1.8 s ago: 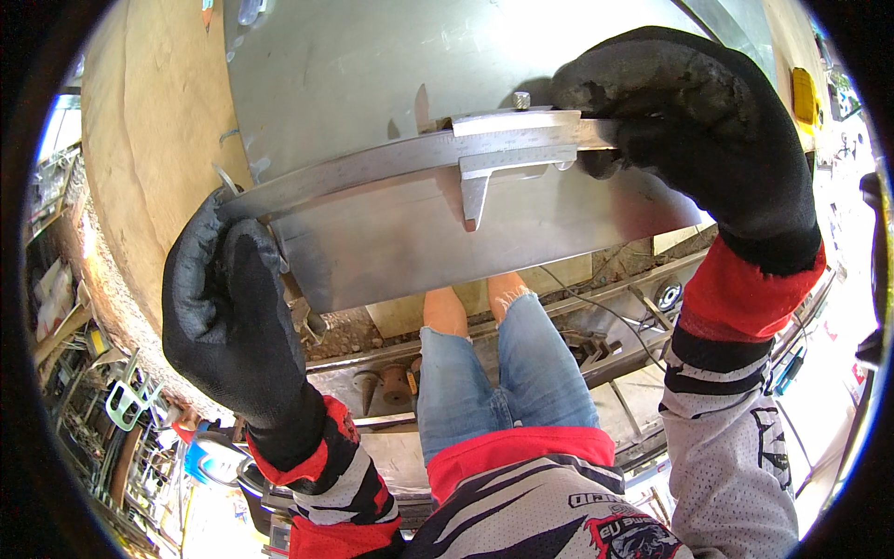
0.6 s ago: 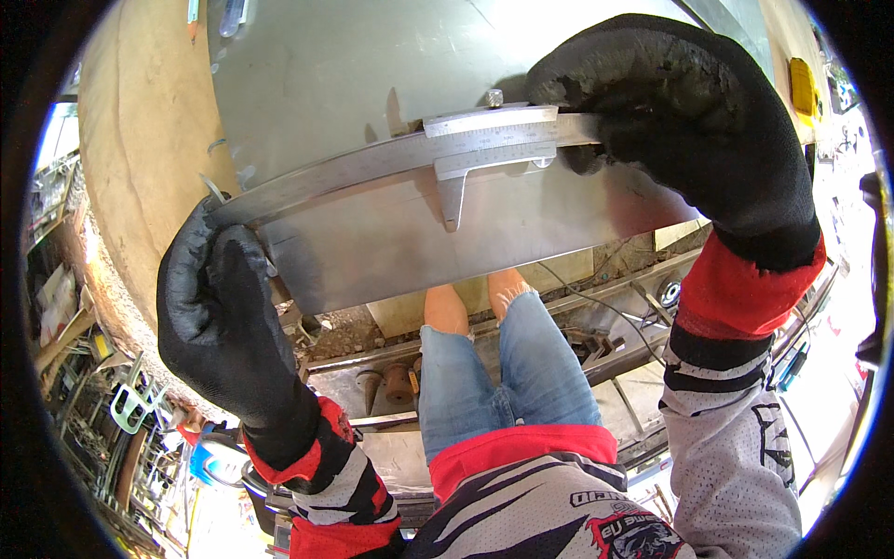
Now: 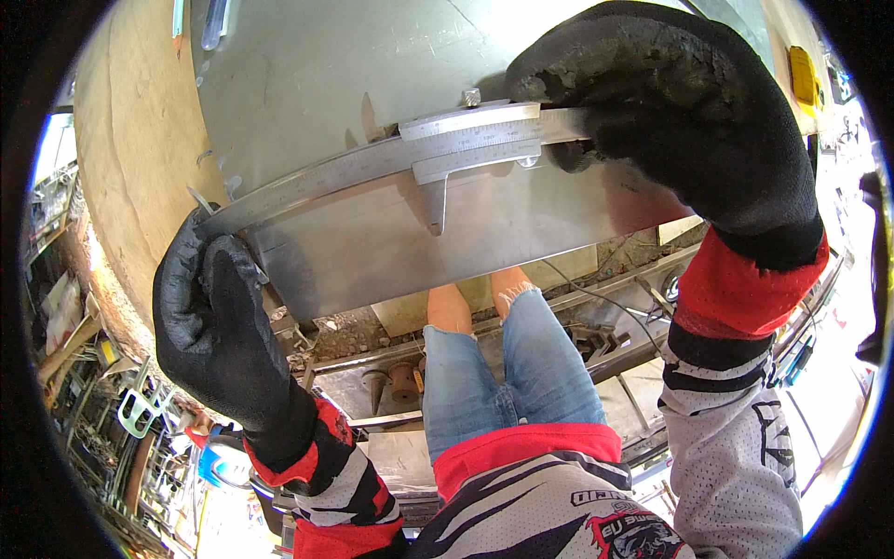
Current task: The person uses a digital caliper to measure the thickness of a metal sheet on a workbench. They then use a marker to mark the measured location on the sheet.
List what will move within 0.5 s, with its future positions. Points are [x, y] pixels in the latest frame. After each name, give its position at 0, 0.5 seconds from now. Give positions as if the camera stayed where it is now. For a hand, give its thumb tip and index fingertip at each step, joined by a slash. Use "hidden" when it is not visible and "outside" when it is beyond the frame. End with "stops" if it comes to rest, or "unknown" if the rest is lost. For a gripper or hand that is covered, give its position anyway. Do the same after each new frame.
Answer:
right hand: [604, 142]/[547, 54] [611, 125]/[566, 56]

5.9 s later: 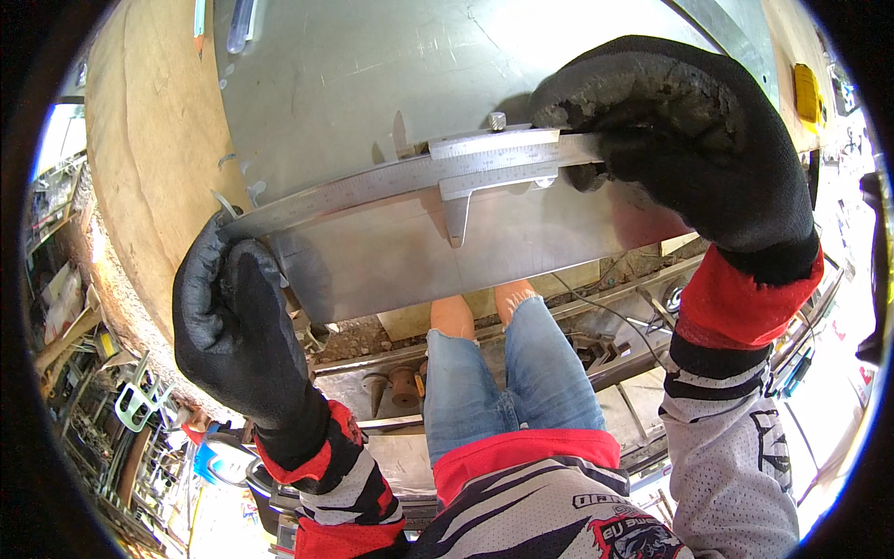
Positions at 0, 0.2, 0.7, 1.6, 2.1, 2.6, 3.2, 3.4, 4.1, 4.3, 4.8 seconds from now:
steel vernier caliper: [436, 169] [437, 169] [437, 173] [433, 165] [423, 174] [446, 287] [474, 380] [462, 376] [480, 303] [497, 289] [514, 341]
left hand: [237, 252]/[219, 222] [236, 250]/[219, 220] [237, 254]/[219, 225] [238, 255]/[216, 228] [253, 247]/[233, 217] [311, 252]/[325, 260] [413, 355]/[419, 352] [403, 355]/[417, 354] [403, 317]/[408, 303] [412, 297]/[418, 281] [438, 349]/[443, 326]

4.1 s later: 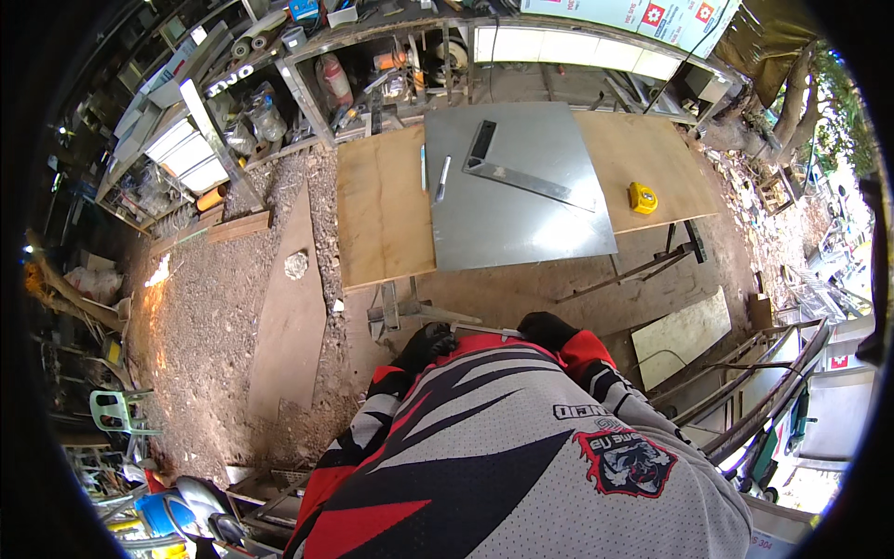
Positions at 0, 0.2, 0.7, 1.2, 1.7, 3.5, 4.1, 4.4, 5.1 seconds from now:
steel vernier caliper: [490, 330] [499, 322] [508, 351] [511, 369] [531, 331] [625, 181] stops
white marker with dark cap: [443, 179] [443, 179] [443, 179] [443, 179] [443, 179] [443, 179] [443, 179] [443, 179] [424, 172]
left hand: [450, 335]/[453, 336] [458, 324]/[460, 325] [465, 362]/[468, 360] [470, 394]/[468, 389] [491, 363]/[488, 357] [451, 389]/[446, 383] [428, 394]/[424, 395] [434, 284]/[422, 289] [422, 195]/[415, 179]
right hand: [518, 337]/[515, 333] [529, 333]/[525, 328] [535, 366]/[530, 361] [538, 380]/[533, 376] [559, 342]/[550, 339] [618, 205]/[619, 202] [609, 219]/[620, 207] [618, 241]/[635, 217] [590, 336]/[608, 315]

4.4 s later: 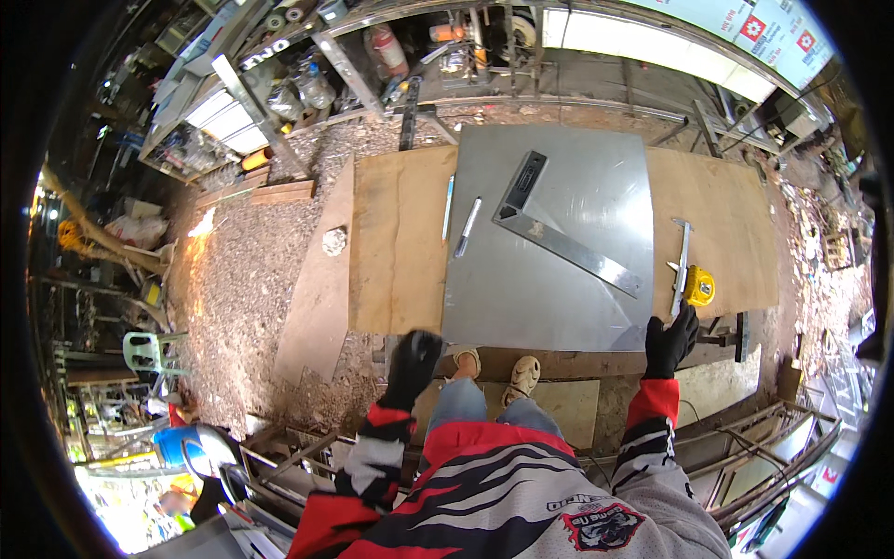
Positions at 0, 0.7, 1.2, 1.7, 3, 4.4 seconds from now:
steel vernier caliper: [683, 263] [683, 263] [683, 263] [683, 263] [681, 261] [602, 334]
light blue pencil: [448, 208] [453, 191] [409, 201] [400, 218] stops
white marker with dark cap: [468, 226] [452, 205] [406, 213] [407, 237] [409, 246] [409, 246]
left hand: [441, 343]/[430, 342] [450, 226]/[444, 207] [409, 232]/[407, 209] [405, 253]/[390, 225] [420, 461]/[403, 449] [462, 328]/[467, 311]
right hand: [657, 321]/[685, 300] [588, 423]/[615, 406] [558, 456]/[572, 447] [589, 344]/[596, 325] [660, 287]/[678, 278] [630, 375]/[632, 359]

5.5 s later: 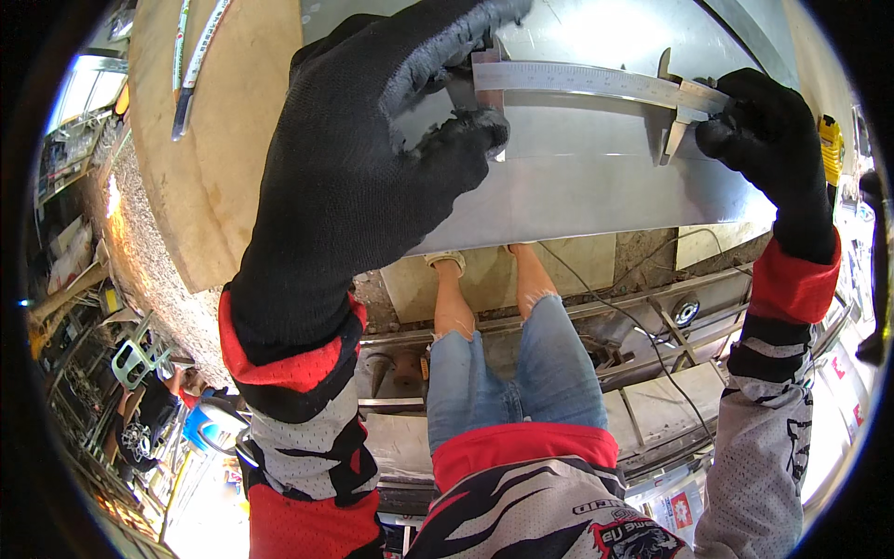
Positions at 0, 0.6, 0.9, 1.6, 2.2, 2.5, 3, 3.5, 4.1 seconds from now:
steel vernier caliper: [643, 88] [644, 88] [645, 89] [680, 88] [678, 80] [653, 78] [632, 83] [644, 79] [664, 72]
left hand: [484, 130]/[504, 22] [461, 123]/[498, 44] [468, 120]/[498, 39] [439, 133]/[468, 54] [456, 135]/[485, 68] [466, 136]/[487, 59] [477, 143]/[496, 81] [513, 126]/[529, 62] [487, 135]/[507, 63]
right hand: [698, 130]/[708, 97] [706, 132]/[711, 92] [706, 136]/[712, 97] [689, 138]/[703, 82] [688, 135]/[710, 79] [691, 132]/[712, 80] [694, 150]/[718, 95] outside unknown

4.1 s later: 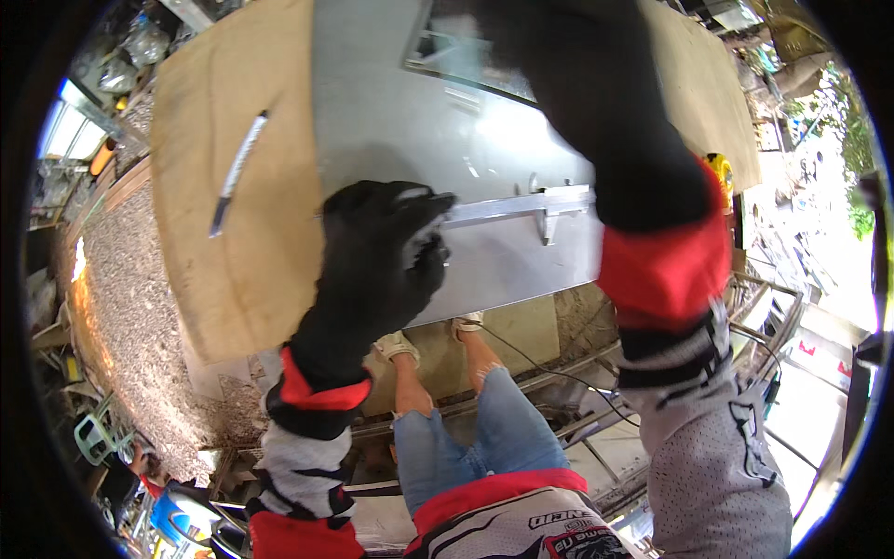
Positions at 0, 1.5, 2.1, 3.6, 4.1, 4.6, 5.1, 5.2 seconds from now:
steel vernier caliper: [524, 207] [526, 204] [513, 204] [469, 147] [467, 146] [467, 146] [546, 98] [576, 77]
light blue pencil: hidden [612, 309] [604, 301] [624, 281] [634, 176] [649, 266] [587, 133] [607, 126]
steel try square with black handle: [472, 67] [472, 67] [472, 67] [472, 67] [538, 83] [606, 41] [374, 187] [462, 241]
left hand: [434, 248]/[444, 200] [420, 245]/[436, 202] [399, 256]/[423, 207] [358, 172]/[365, 135] [426, 62]/[464, 40] [362, 67]/[437, 18] [429, 431]/[403, 389] [458, 398]/[446, 366]
right hand: [450, 25]/outside [589, 303]/[599, 276] [572, 305]/[589, 295] [588, 270]/[598, 269] [626, 170]/[640, 135] [621, 237]/[648, 218] [575, 122]/[586, 111] [598, 112]/[611, 104]

